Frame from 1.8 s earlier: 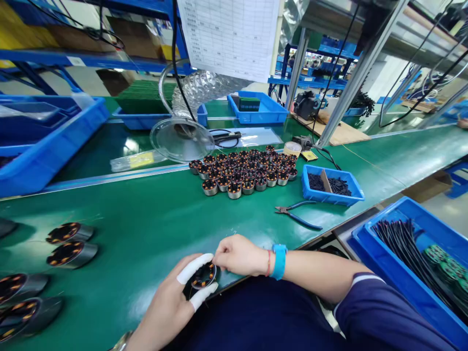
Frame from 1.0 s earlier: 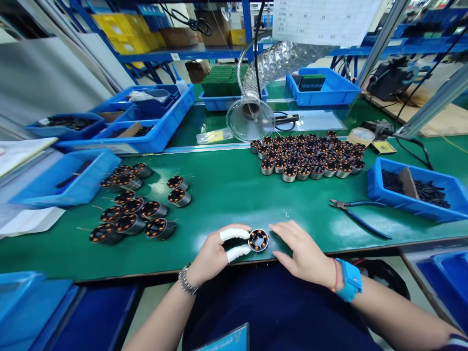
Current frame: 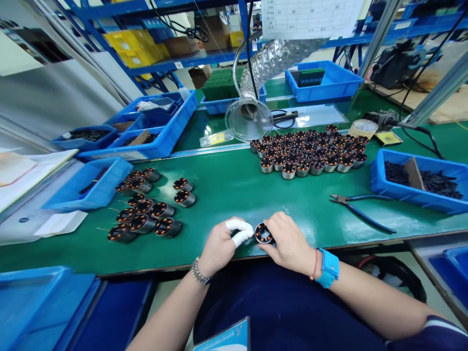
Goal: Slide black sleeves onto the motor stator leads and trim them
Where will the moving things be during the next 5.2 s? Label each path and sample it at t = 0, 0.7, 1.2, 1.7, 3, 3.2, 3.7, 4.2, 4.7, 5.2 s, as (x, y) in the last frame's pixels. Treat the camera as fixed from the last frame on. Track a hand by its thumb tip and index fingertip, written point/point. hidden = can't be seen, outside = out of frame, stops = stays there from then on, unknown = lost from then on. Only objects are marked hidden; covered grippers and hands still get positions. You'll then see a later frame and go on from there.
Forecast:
blue-handled cutting pliers: (355, 207) (355, 207) (355, 207) (349, 202) (292, 219) (291, 217) (298, 212) (284, 219) (280, 226) (280, 225)
left hand: (248, 229)/(248, 231) (257, 237)/(258, 236) (235, 222)/(228, 212) (265, 239)/(262, 222) (271, 216)/(270, 215) (271, 216)/(270, 215) (263, 224)/(258, 212) (261, 228)/(255, 217) (259, 228)/(258, 228) (259, 228)/(258, 227)
right hand: (260, 245)/(263, 231) (264, 246)/(265, 232) (266, 249)/(269, 222) (352, 210)/(359, 191) (295, 230)/(294, 212) (296, 228)/(295, 210) (302, 223)/(302, 203) (289, 231)/(288, 211) (286, 238)/(284, 216) (286, 239)/(283, 219)

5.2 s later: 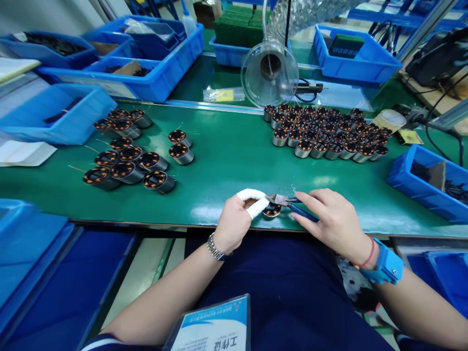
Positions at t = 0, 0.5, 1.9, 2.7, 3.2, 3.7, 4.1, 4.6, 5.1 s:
motor stator with copper windings: (181, 154) (181, 154) hidden (255, 197) (276, 216) stops
blue-handled cutting pliers: (290, 203) (331, 195) (346, 202) stops
left hand: (270, 200)/(268, 200) (272, 223)/(266, 192) (224, 150)/(216, 135) (244, 205)/(239, 175) (282, 229)/(283, 202) (283, 230)/(288, 203) stops
right hand: (295, 217)/(295, 197) (336, 205)/(338, 189) (405, 181)/(401, 177) (409, 168)/(414, 158) (294, 196)/(291, 197) (288, 193)/(290, 194) (294, 190)/(292, 192) (290, 197)/(288, 196) (293, 198)/(288, 198)

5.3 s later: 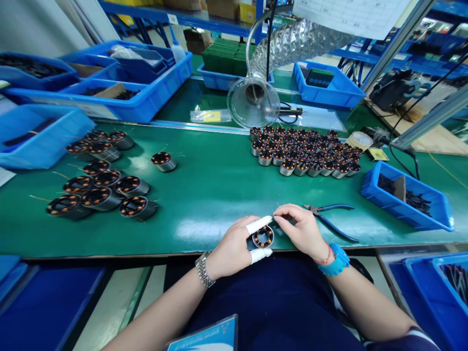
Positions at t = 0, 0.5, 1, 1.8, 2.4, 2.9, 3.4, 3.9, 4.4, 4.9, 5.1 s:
motor stator with copper windings: (261, 238) (261, 238) (261, 238) (258, 241) (258, 234) (260, 228) (262, 227) (262, 223) (262, 222) stops
left hand: (269, 251)/(274, 219) (270, 252)/(272, 222) (269, 251)/(269, 223) (261, 250)/(274, 231) (268, 250)/(272, 227) (251, 240)/(258, 222) (253, 219)/(252, 219) (251, 237)/(257, 235) (247, 220)/(244, 211) (250, 222)/(251, 228) (237, 195)/(237, 192)
right hand: (277, 218)/(274, 218) (275, 221)/(269, 218) (269, 220)/(272, 226) (277, 232)/(282, 237) (274, 241)/(265, 241) (283, 238)/(277, 215) (258, 243)/(256, 221) (254, 235)/(259, 217) (254, 235)/(264, 214) (261, 233)/(265, 219) (260, 232)/(267, 221)

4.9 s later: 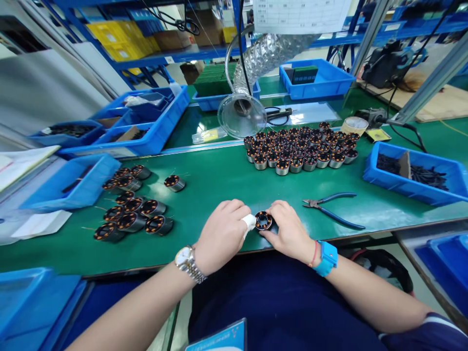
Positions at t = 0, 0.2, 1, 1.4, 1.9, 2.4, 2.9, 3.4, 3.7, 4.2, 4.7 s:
blue-handled cutting pliers: (329, 207) (329, 207) (329, 207) (329, 207) (329, 207) (324, 199) (290, 203) (289, 203) (292, 201) (279, 204) (277, 204)
left hand: (248, 223)/(251, 229) (226, 200)/(226, 198) (266, 224)/(253, 202) (266, 225)/(260, 204) (263, 207)/(261, 206) (269, 207)/(268, 205) (270, 204)/(270, 207) (270, 204)/(270, 207) (270, 206)/(269, 205) (260, 205)/(259, 206) (260, 205)/(259, 206)
right hand: (262, 232)/(264, 219) (261, 232)/(266, 220) (265, 228)/(268, 221) (266, 206)/(263, 211) (287, 207)/(285, 198) (325, 208)/(325, 194) (291, 214)/(292, 194) (290, 215)/(292, 197) (292, 212)/(294, 194) (283, 215)/(285, 196) (281, 215)/(283, 197)

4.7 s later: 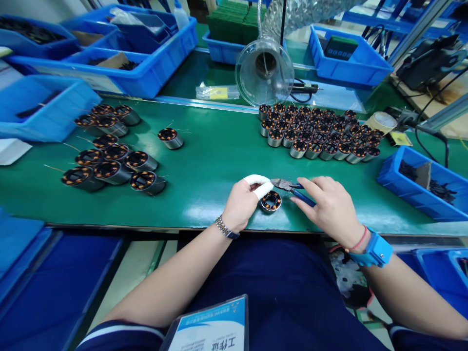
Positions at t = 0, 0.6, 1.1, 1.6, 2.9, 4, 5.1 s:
motor stator with copper windings: (271, 202) (271, 201) (271, 203) (271, 202) (264, 193) (258, 120) (263, 119)
motor stator with copper windings: (170, 137) (170, 137) (170, 137) (170, 137) (170, 137) (170, 137) (213, 170)
blue-handled cutting pliers: (292, 188) (309, 186) (289, 196) (289, 195) (335, 196) (342, 190) (353, 191)
left hand: (274, 185)/(272, 186) (266, 195)/(262, 189) (269, 193)/(267, 194) (269, 194)/(267, 193) (258, 204)/(272, 207) (266, 118)/(264, 114) (224, 177)/(217, 172)
right hand: (294, 200)/(298, 182) (308, 198)/(314, 180) (292, 205)/(294, 186) (293, 206)/(295, 188) (330, 205)/(331, 188) (332, 198)/(336, 183) (412, 172)/(402, 170)

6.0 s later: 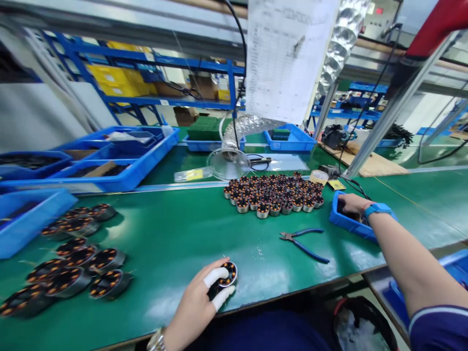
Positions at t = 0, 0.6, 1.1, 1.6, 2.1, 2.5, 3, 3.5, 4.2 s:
small black sleeve: hidden hidden hidden hidden hidden hidden (257, 248) (243, 258) (245, 254)
left hand: (229, 286)/(229, 277) (229, 284)/(231, 275) (231, 288)/(228, 275) (231, 289)/(227, 275) (231, 290)/(227, 272) (232, 287)/(227, 258) (236, 290)/(244, 261) stops

